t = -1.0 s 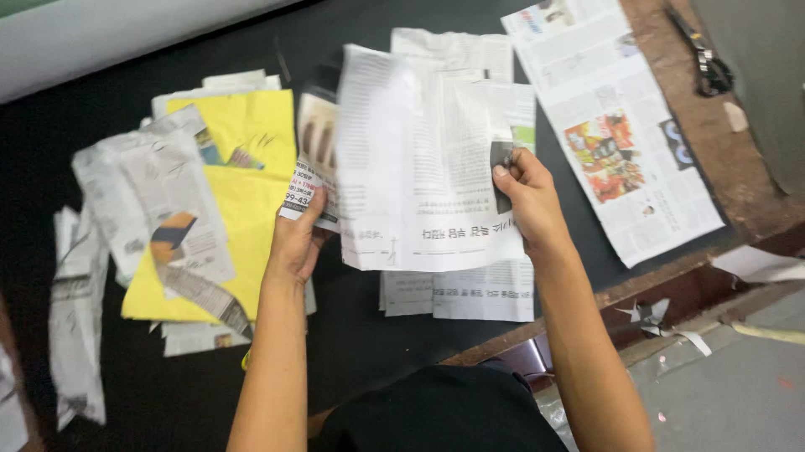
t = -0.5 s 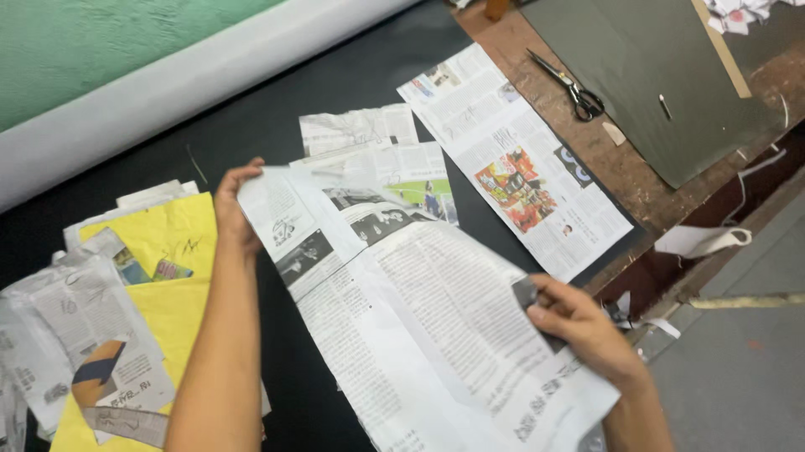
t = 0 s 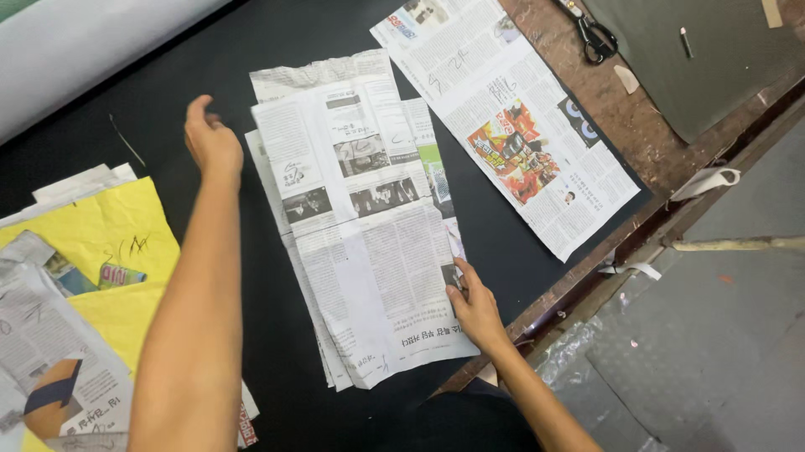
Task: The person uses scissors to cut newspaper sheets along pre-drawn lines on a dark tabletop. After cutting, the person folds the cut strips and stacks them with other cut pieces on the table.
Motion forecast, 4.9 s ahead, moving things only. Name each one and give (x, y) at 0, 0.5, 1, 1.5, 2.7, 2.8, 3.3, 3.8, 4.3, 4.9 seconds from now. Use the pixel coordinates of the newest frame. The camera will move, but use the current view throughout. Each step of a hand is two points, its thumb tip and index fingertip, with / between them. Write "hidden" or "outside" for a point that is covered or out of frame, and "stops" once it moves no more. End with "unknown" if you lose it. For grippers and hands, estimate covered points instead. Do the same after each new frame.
wide newspaper pattern piece with black-and-white photos: (365, 232) (361, 228) (364, 228) (364, 210) (368, 201) stops
narrow curved newspaper strip with orange and navy print: (53, 424) (53, 424) (53, 424) (53, 424) outside outside outside outside outside outside
long newspaper pattern piece with handwritten marks: (50, 352) (50, 352) (50, 352) (50, 352) (50, 352) (50, 352) (50, 352) (50, 352) (75, 323) outside
left hand: (225, 118)/(214, 90) (374, 217)/(365, 186) (327, 281)/(285, 272) (332, 272)/(285, 255) outside outside outside outside outside outside
right hand: (449, 289)/(457, 260) (449, 286)/(456, 256) (428, 255)/(451, 226) (414, 236)/(423, 202) (71, 430)/(81, 422) (43, 433)/(56, 425) outside outside (113, 381)/(125, 328) outside

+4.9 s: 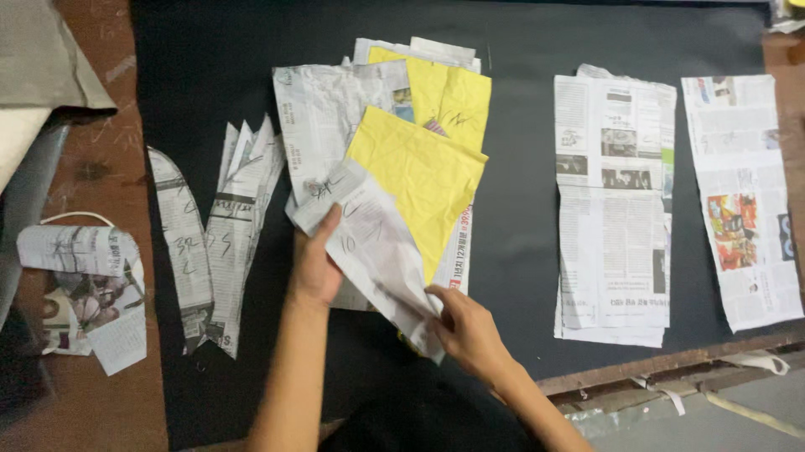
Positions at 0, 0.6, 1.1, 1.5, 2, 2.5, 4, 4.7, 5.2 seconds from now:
long newspaper pattern piece with handwritten marks: (371, 255) (482, 237) (612, 156) (646, 116) (646, 172) (634, 175) (645, 184) stops
yellow paper pattern piece: (415, 182) (415, 182) (415, 182) (415, 182) (415, 182) (415, 182) (513, 232) (549, 273) (667, 264)
left hand: (341, 212)/(339, 186) (449, 174)/(438, 124) (640, 87)/(644, 41) (678, 29)/outside (604, 91)/(609, 54) (635, 136)/(636, 111) (499, 244)/(473, 234) (502, 292)/(491, 276) (504, 216)/(518, 200)
right hand: (432, 318)/(430, 282) (511, 351)/(532, 293) (547, 268)/(557, 236) (595, 210)/(579, 191) (649, 269)/(659, 255) (600, 283)/(617, 247) (545, 272)/(499, 249) (612, 235)/(590, 224) (775, 245)/(750, 233)

